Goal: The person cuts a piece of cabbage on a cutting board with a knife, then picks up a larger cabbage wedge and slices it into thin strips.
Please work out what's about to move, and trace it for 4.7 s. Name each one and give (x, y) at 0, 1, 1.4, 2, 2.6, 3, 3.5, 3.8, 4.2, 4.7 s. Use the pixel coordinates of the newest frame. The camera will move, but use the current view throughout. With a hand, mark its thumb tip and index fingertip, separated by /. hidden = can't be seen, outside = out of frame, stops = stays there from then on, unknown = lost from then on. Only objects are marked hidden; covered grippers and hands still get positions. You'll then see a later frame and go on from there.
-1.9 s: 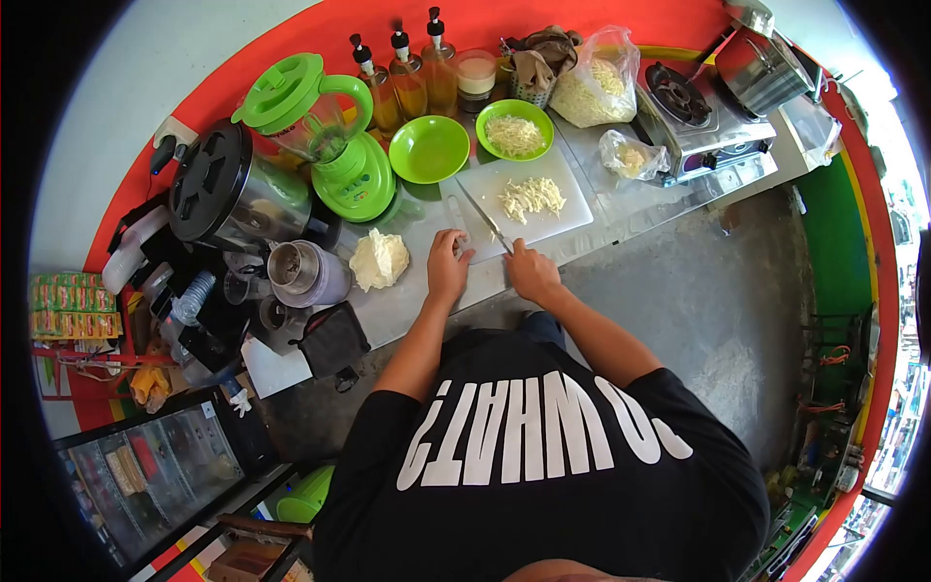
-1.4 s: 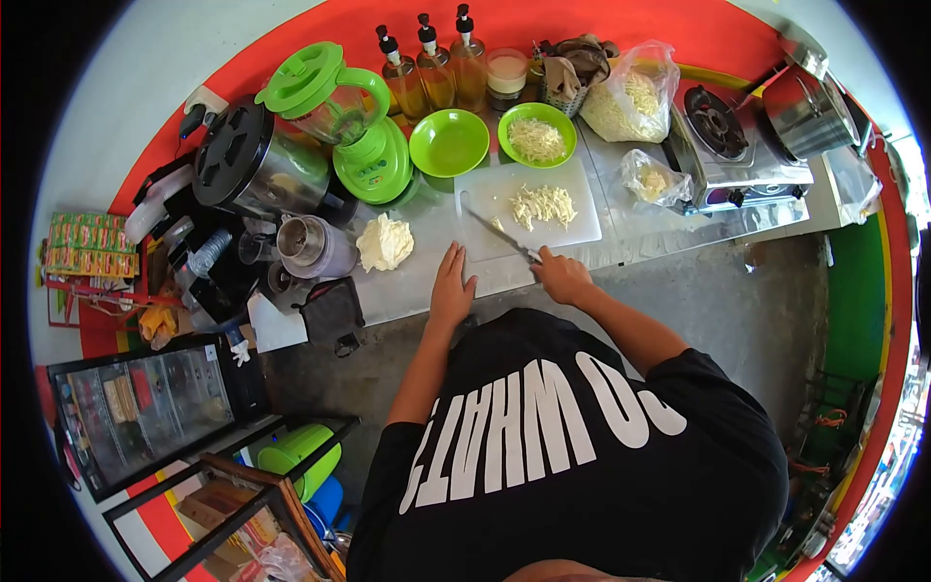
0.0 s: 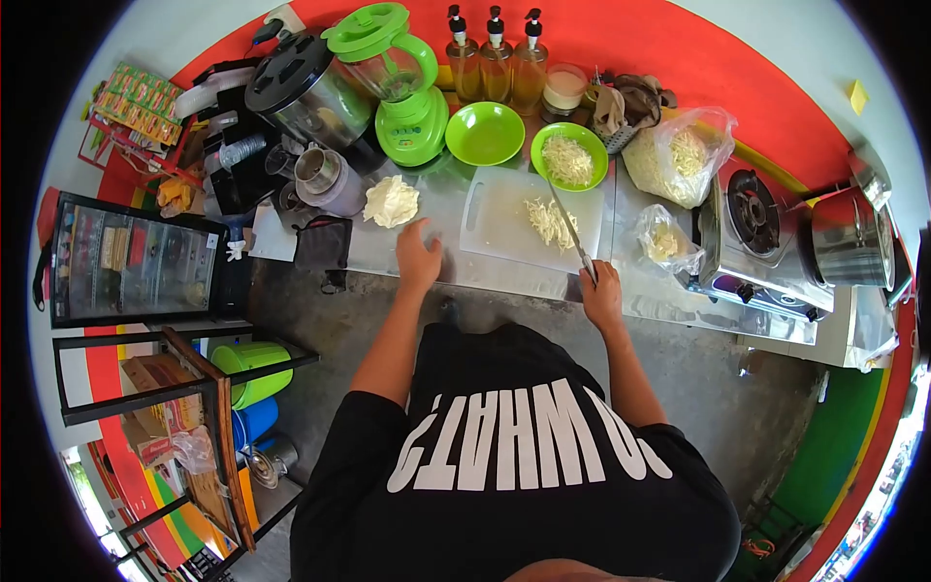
kitchen knife: (572, 233) (489, 220) (498, 254) (525, 247) (506, 228) (502, 232) (502, 237) (502, 234) (502, 226) (500, 222)
small cabbage wedge: hidden (432, 206) (440, 217) (476, 191) (483, 205) (487, 214) (492, 226) stops
left hand: (439, 242)/(430, 219) (418, 225)/(415, 218) (440, 231)/(443, 221) (484, 225)/(482, 219) (490, 234)/(494, 227) (490, 237)/(492, 231) stops
right hand: (584, 273)/(589, 267) (504, 255)/(519, 256) (520, 289)/(530, 287) (530, 286)/(540, 281) (503, 265)/(517, 268) (495, 270)/(510, 275) (497, 272)/(510, 277) (494, 271)/(508, 277) (493, 267)/(507, 274) (492, 259)/(505, 265)

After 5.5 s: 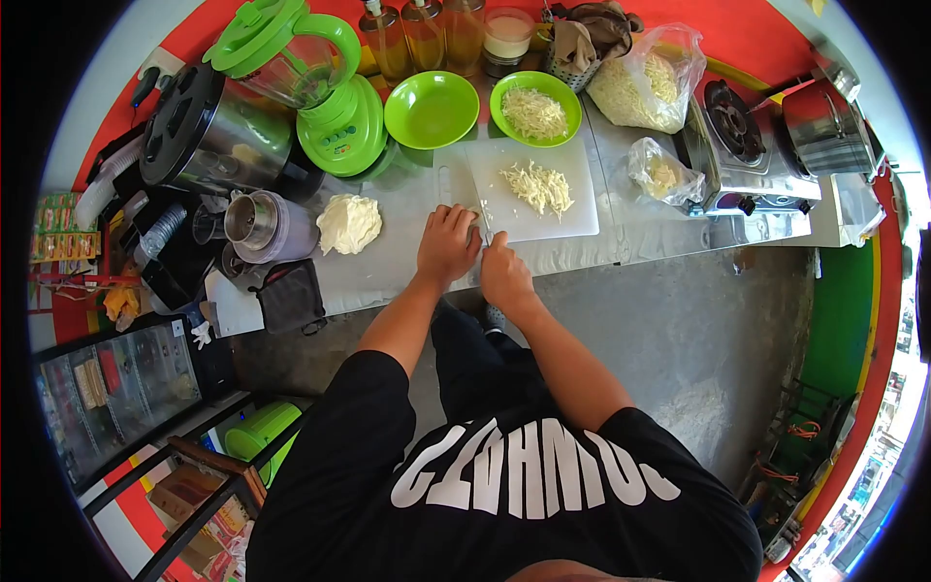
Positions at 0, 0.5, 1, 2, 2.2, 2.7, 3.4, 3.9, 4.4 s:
left hand: (475, 232)/(473, 219) (470, 227)/(471, 220) (472, 225)/(472, 213) (467, 227)/(469, 221) (468, 227)/(468, 221) (466, 221)/(464, 215) stops

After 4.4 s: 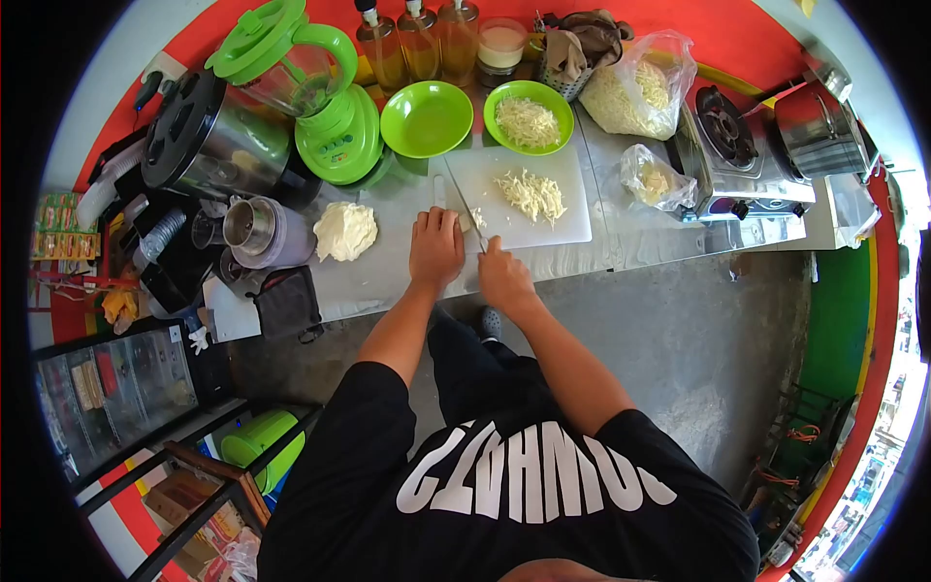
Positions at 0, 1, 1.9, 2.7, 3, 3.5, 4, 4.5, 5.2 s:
kitchen knife: (467, 208) (480, 229) (471, 212) (469, 212) (469, 215) (470, 213) (488, 219) (478, 219) (479, 221)
right hand: (483, 258)/(496, 251) (504, 280)/(509, 271) (496, 269)/(501, 256) (486, 260)/(494, 251) (487, 266)/(493, 254) (484, 263)/(491, 246) (509, 281)/(516, 262) (489, 271)/(496, 263) (477, 272)/(484, 268)

